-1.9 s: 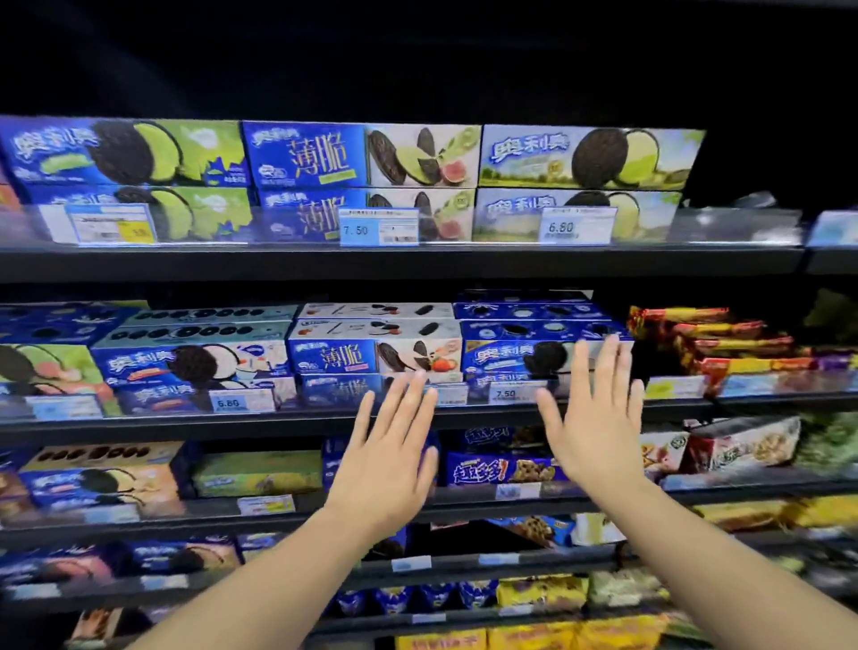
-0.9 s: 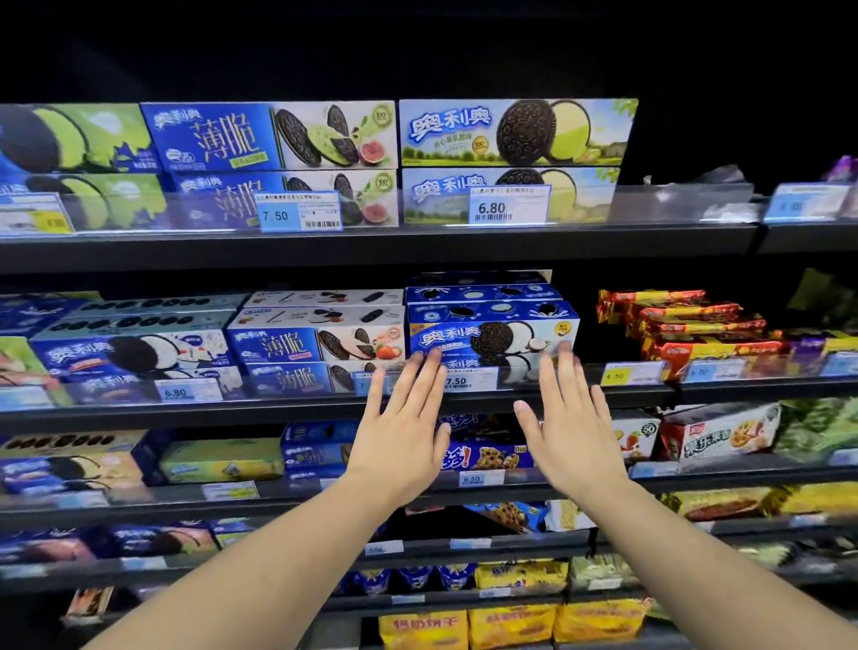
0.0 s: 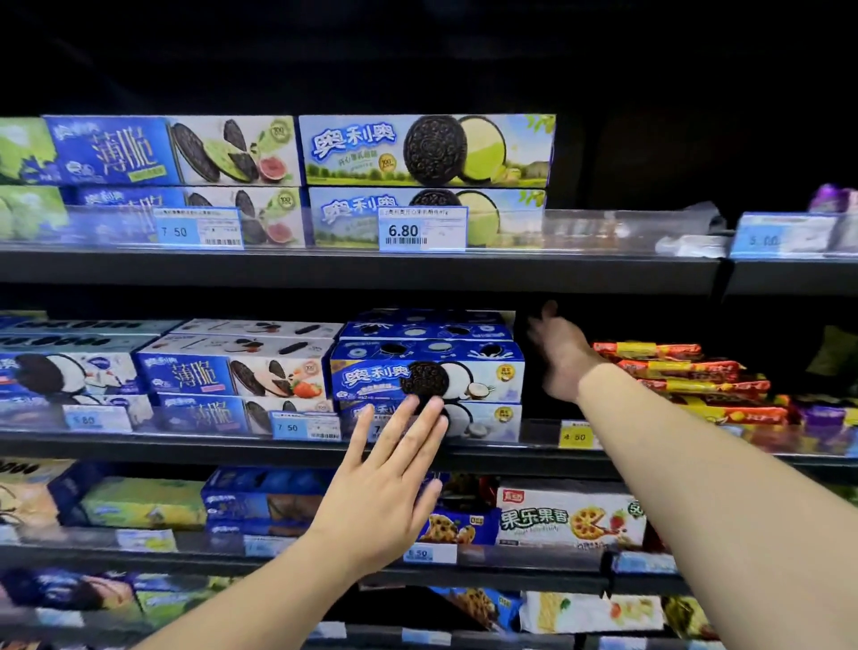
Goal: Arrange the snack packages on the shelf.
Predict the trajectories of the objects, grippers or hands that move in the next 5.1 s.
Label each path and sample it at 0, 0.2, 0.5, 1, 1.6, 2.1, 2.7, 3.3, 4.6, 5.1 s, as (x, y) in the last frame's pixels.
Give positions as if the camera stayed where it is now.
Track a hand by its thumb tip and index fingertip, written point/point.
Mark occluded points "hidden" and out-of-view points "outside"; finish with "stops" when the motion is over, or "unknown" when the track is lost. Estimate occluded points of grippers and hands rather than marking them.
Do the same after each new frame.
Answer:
left hand: (435, 480)/(434, 415) (437, 469)/(434, 407) (441, 466)/(435, 402) (429, 469)/(419, 405) (372, 575)/(368, 501) (232, 559)/(206, 510) (187, 531)/(182, 507) (173, 554)/(175, 508) outside outside
right hand: (551, 326)/(565, 295) (528, 301)/(504, 326) (541, 318)/(518, 334) (503, 362)/(503, 389) (453, 535)/(479, 474) (311, 549)/(338, 513) (285, 549)/(325, 501) (295, 563)/(335, 522) outside/(9, 528) outside/(35, 536)

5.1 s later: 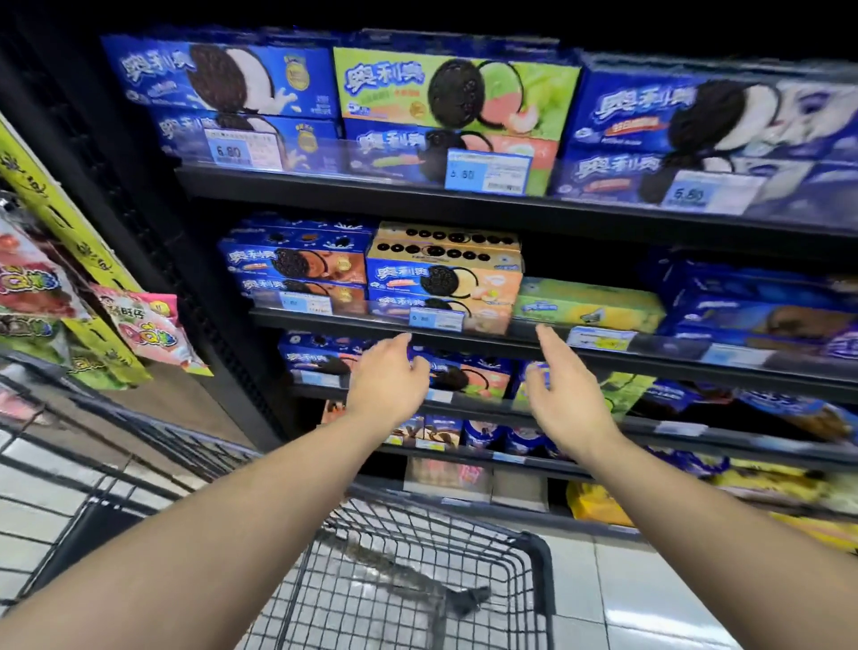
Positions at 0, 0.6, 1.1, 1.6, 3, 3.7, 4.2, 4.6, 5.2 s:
left hand: (416, 356)/(404, 335) outside unknown
right hand: (532, 365)/(540, 323) outside unknown

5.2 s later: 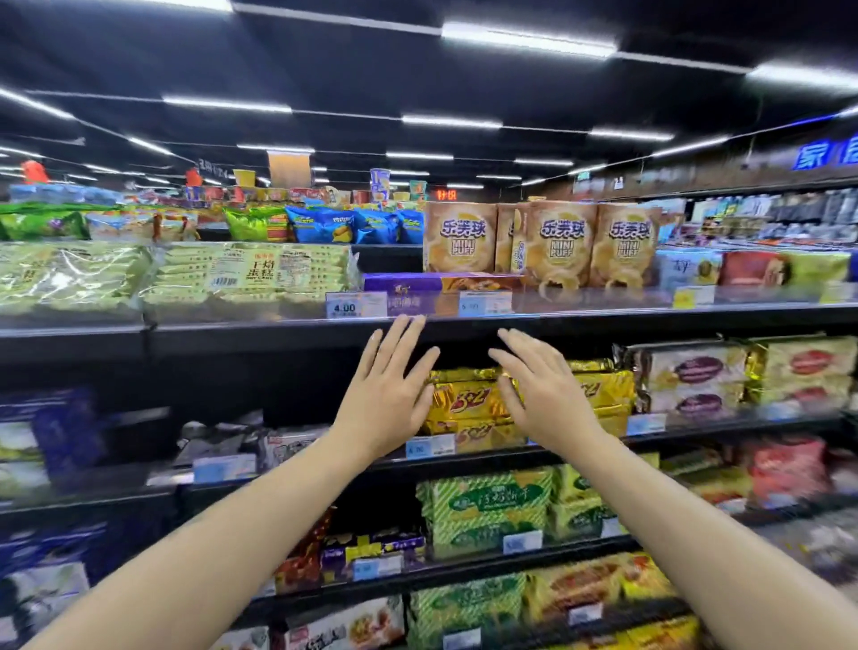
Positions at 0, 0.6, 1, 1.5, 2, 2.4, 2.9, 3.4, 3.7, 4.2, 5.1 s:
left hand: (429, 387)/(431, 351) (413, 372)/(381, 372) (441, 376)/(410, 374) (545, 394)/(525, 365) (594, 396)/(572, 366) (674, 381)/(643, 374) (684, 381)/(642, 364) (689, 482)/(669, 444) (629, 539)/(607, 498) (573, 544)/(553, 503) (550, 647)/(524, 607)
right hand: (503, 379)/(496, 351) (562, 410)/(557, 391) (567, 410)/(559, 390) (583, 405)/(575, 378) (685, 392)/(669, 361) (749, 383)/(735, 351) (751, 392)/(736, 363) (735, 470)/(715, 445) (685, 511)/(673, 472) (660, 505)/(655, 470) (630, 615)/(618, 571)

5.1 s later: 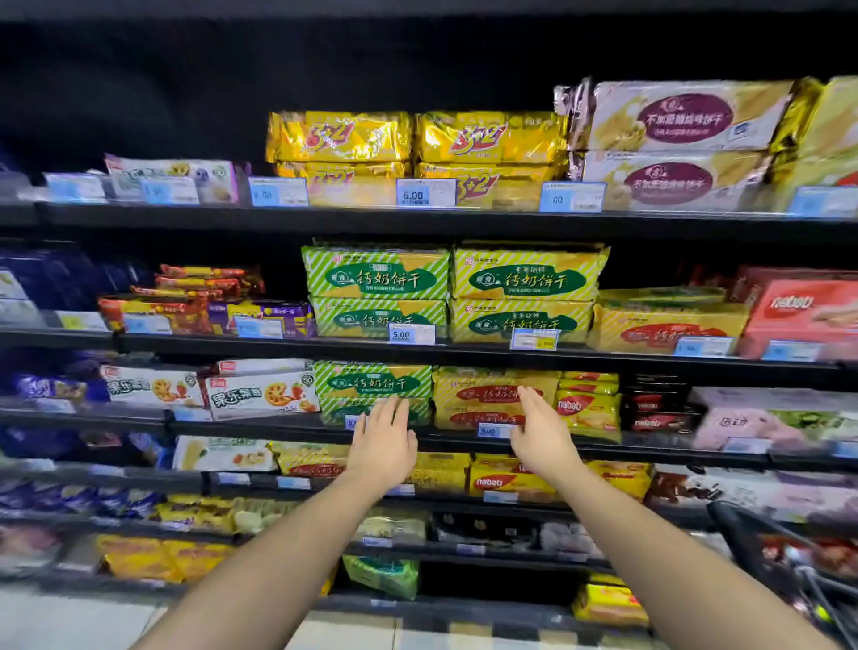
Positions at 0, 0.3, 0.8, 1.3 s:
left hand: (410, 427)/(402, 394) (370, 431)/(352, 404) stops
right hand: (515, 424)/(523, 387) (532, 438)/(549, 405) (533, 426)/(549, 415) (525, 427)/(542, 420)

